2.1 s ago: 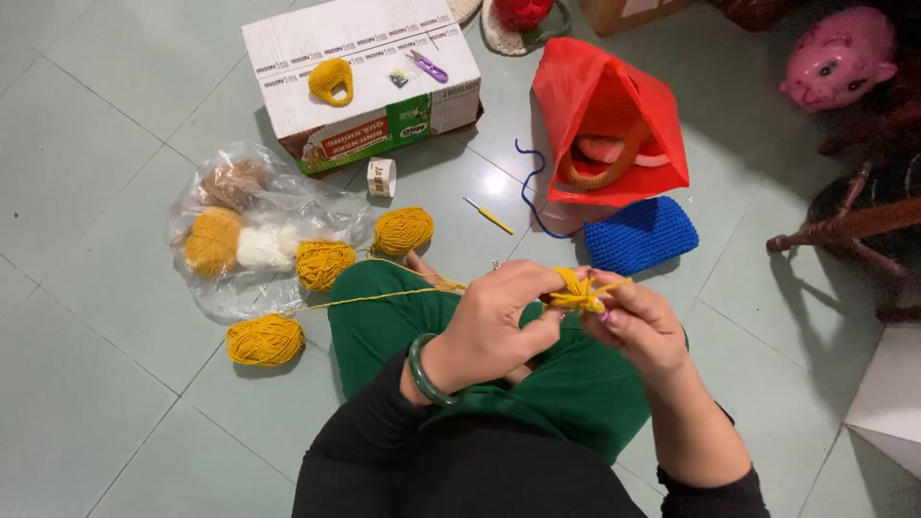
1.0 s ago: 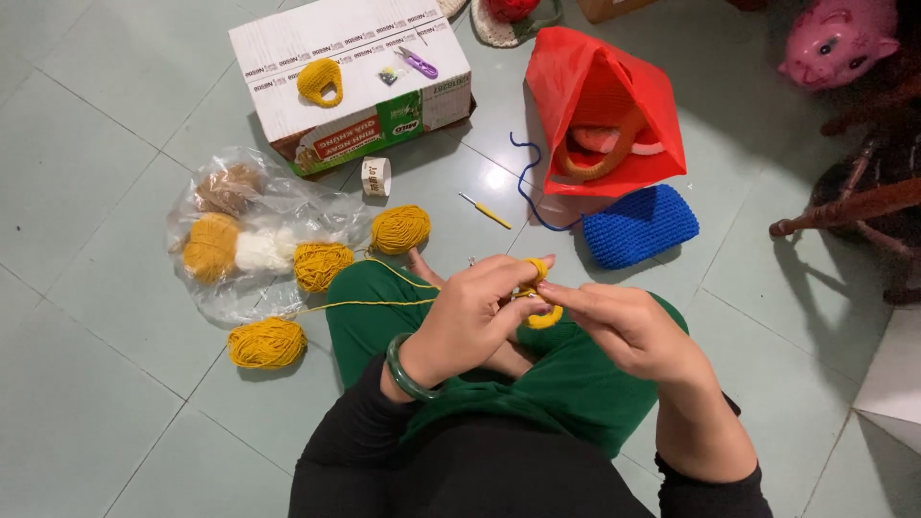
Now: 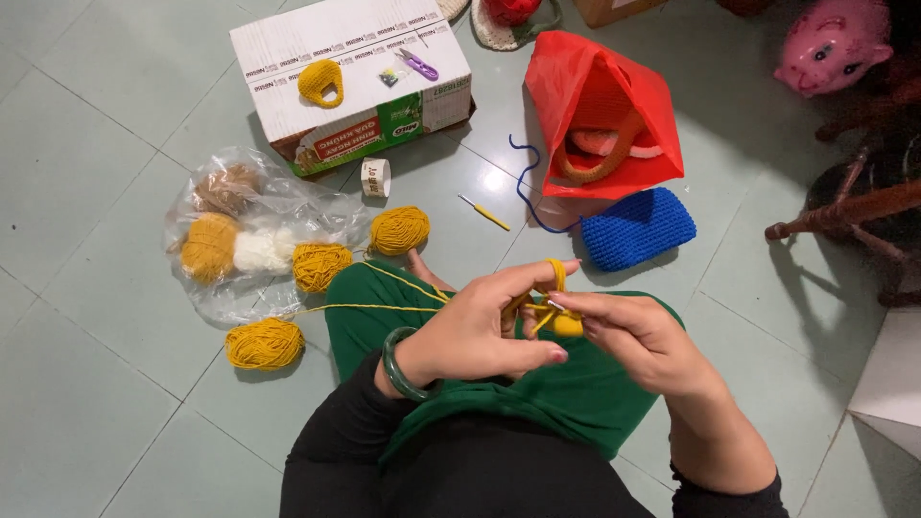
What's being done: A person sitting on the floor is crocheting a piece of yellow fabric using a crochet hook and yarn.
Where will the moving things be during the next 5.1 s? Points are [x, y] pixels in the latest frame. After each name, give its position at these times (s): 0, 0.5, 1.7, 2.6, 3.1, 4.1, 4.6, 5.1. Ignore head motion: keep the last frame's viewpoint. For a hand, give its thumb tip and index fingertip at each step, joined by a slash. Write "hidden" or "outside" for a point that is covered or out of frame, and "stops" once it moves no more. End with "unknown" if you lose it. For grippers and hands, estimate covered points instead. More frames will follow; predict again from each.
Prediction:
yellow crocheted strip: [564, 322] [565, 335] [543, 346] [541, 307] [524, 312] [558, 303] [555, 298] [544, 315]
pink-handled crochet hook: [558, 307] [564, 308] [583, 313] [597, 311] [599, 322] [588, 291] [582, 300] [578, 294]
left hand: [558, 351]/[572, 272] [556, 300]/[576, 273] [542, 323]/[539, 318] [553, 315]/[564, 313] [542, 321]/[584, 273] [566, 314]/[572, 285] [567, 307]/[571, 249] [550, 281]/[562, 276]
right hand: [594, 319]/[557, 298] [591, 328]/[567, 291] [589, 314]/[582, 303] [619, 314]/[599, 300] [626, 324]/[609, 317] [603, 303]/[584, 268] [599, 318]/[581, 285] [592, 306]/[572, 270]

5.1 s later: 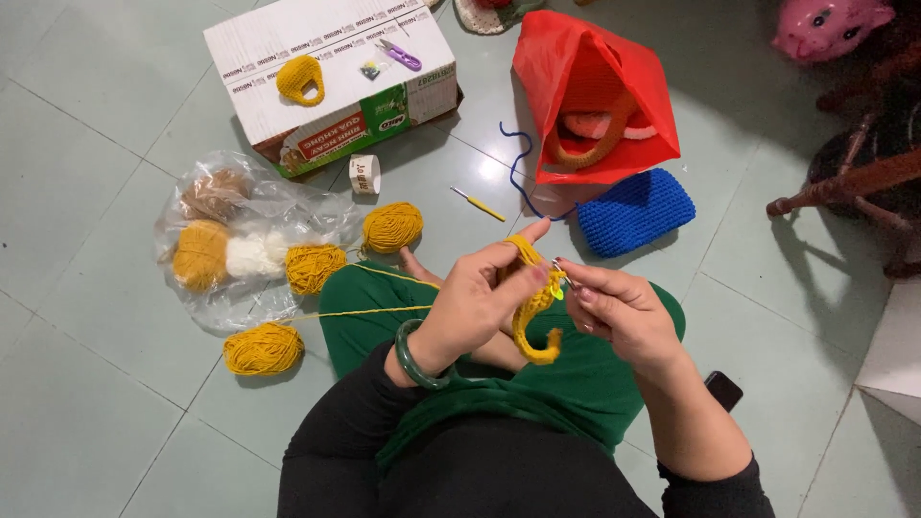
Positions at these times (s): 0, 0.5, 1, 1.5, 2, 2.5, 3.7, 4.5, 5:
yellow crocheted strip: [534, 307] [540, 293] [533, 302] [531, 285] [535, 267] [533, 257] [553, 266] [554, 257] [545, 287]
pink-handled crochet hook: [570, 282] [573, 287] [589, 308] [564, 284] [555, 284] hidden hidden [553, 271] [552, 268]
left hand: [538, 271]/[551, 265] [541, 300]/[545, 272] [539, 304]/[544, 275] [542, 291]/[540, 272] [532, 273]/[516, 238] [540, 281]/[535, 271] [553, 264]/[561, 243] [552, 291]/[514, 198] [541, 320]/[538, 246]
right hand: [585, 293]/[563, 257] [584, 298]/[572, 261] [607, 300]/[557, 296] [594, 302]/[552, 277] [571, 299]/[549, 277] [565, 298]/[550, 267] [576, 284]/[554, 245] [559, 286]/[555, 270] [583, 276]/[554, 258]

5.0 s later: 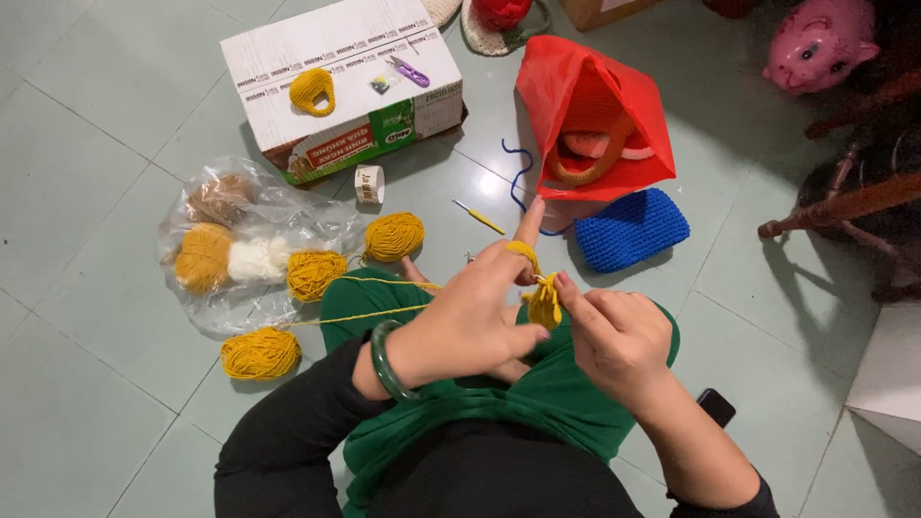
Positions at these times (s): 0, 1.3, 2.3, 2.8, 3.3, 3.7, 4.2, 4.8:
yellow crocheted strip: [544, 302] [544, 273] [543, 305] [545, 309] [545, 345] [552, 345] [565, 354] [563, 359]
pink-handled crochet hook: [551, 283] [598, 309] [594, 314] [582, 310] [583, 335] [574, 342] [590, 349] [592, 352]
left hand: [539, 334]/[538, 262] [532, 274]/[554, 241] [551, 309]/[556, 278] [544, 309]/[551, 303] [561, 334]/[564, 319] [568, 350]/[559, 330] [563, 337]/[565, 328] [563, 338]/[567, 334]
right hand: [581, 293]/[554, 274] [608, 304]/[556, 272] [598, 324]/[581, 270] [603, 325]/[572, 295] [614, 340]/[572, 322] [612, 349]/[571, 333] [616, 355]/[581, 320] [615, 357]/[579, 333]

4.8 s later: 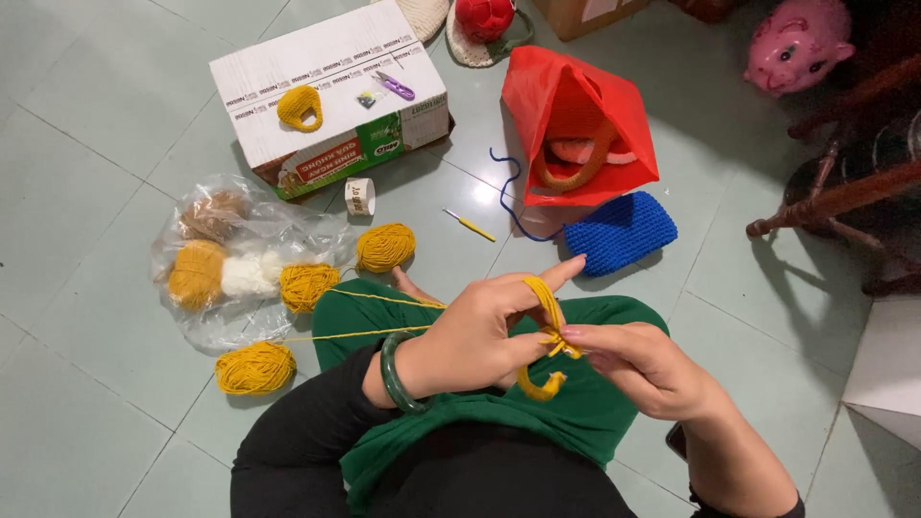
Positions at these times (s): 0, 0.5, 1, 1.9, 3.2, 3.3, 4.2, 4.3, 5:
yellow crocheted strip: [550, 357] [554, 317] [545, 322] [535, 322] [554, 308] [555, 316] [526, 320] [524, 323] [543, 324]
pink-handled crochet hook: [578, 350] [579, 328] [551, 300] [558, 295] [571, 309] [572, 310] [576, 319] stops
left hand: [548, 336]/[553, 333] [549, 316]/[550, 305] [548, 306]/[569, 284] [540, 292]/[553, 280] [541, 294]/[529, 207] [543, 296]/[533, 206] [522, 296]/[547, 228] [521, 300]/[551, 254] [544, 332]/[540, 327]
right hand: [602, 354]/[565, 332] [601, 337]/[560, 315] [598, 331]/[563, 300] [584, 324]/[556, 290] [579, 322]/[570, 280] [576, 324]/[587, 268] [590, 322]/[574, 316] [600, 323]/[572, 317] [589, 336]/[561, 307]

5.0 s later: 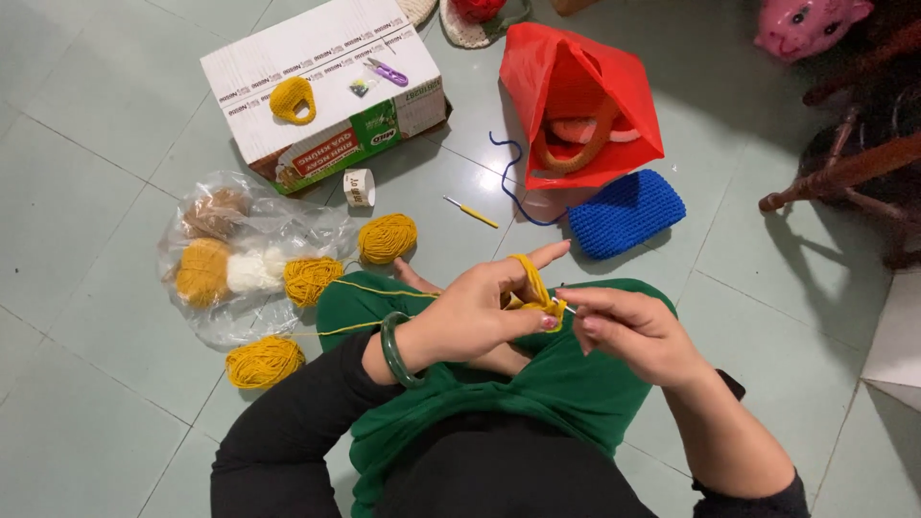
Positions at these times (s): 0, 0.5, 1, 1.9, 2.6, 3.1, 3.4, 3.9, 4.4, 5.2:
yellow crocheted strip: [541, 311] [526, 321] [530, 321] [558, 272] [556, 284] [548, 288] [549, 287] [541, 292] [534, 291] [555, 319]
pink-handled crochet hook: [571, 309] [577, 306] [564, 321] [565, 288] hidden hidden hidden [558, 286] [577, 303] [602, 315]
left hand: [542, 319]/[539, 314] [543, 325]/[539, 311] [538, 326]/[532, 316] [554, 277]/[544, 233] [554, 318]/[554, 304] [560, 297]/[544, 243] [548, 279]/[527, 216] [549, 302]/[546, 256] [534, 304]/[543, 250] [563, 317]/[564, 306]
right hand: [591, 321]/[560, 293] [592, 318]/[569, 282] [609, 318]/[575, 325] [570, 288]/[562, 286] [566, 291]/[569, 290] [566, 295]/[562, 289] [569, 298]/[564, 288] [573, 302]/[563, 289] [581, 305]/[552, 289] [612, 329]/[594, 281]

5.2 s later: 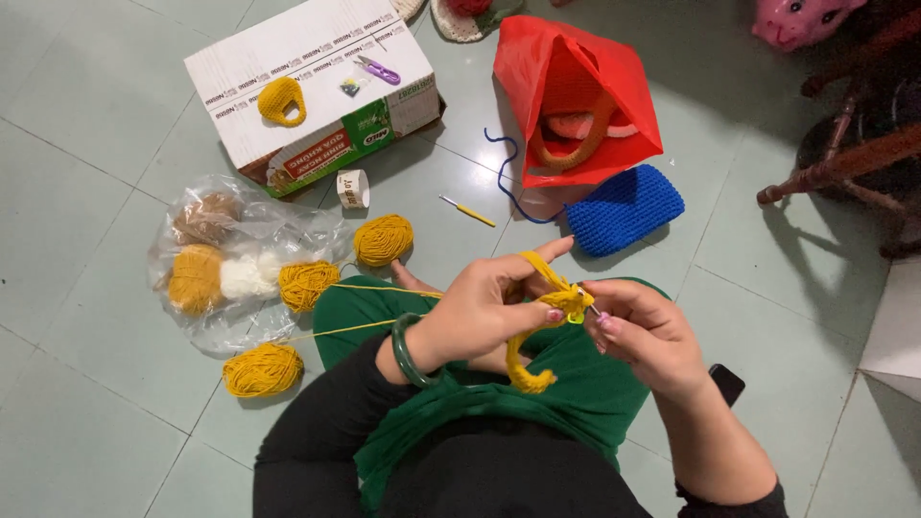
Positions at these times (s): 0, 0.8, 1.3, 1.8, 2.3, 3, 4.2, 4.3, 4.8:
yellow crocheted strip: [547, 317] [553, 316] [545, 335] [550, 348] [551, 346] [559, 298] [555, 294] [552, 304] [559, 315]
pink-handled crochet hook: [594, 311] [586, 323] [566, 333] [559, 338] [559, 325] hidden [569, 296] [571, 299] hidden
left hand: [555, 315]/[555, 303] [561, 335]/[553, 282] [545, 343]/[550, 322] [538, 334]/[545, 322] [527, 337]/[543, 321] [542, 295]/[568, 253] [552, 293]/[557, 246] [547, 290]/[556, 246] [547, 298]/[555, 247]
right hand: [605, 324]/[586, 277] [595, 332]/[567, 292] [600, 332]/[556, 319] [600, 336]/[551, 314] [587, 344]/[561, 317] [575, 302]/[564, 280] [580, 317]/[573, 302] [577, 317]/[571, 300] [585, 325]/[578, 308]

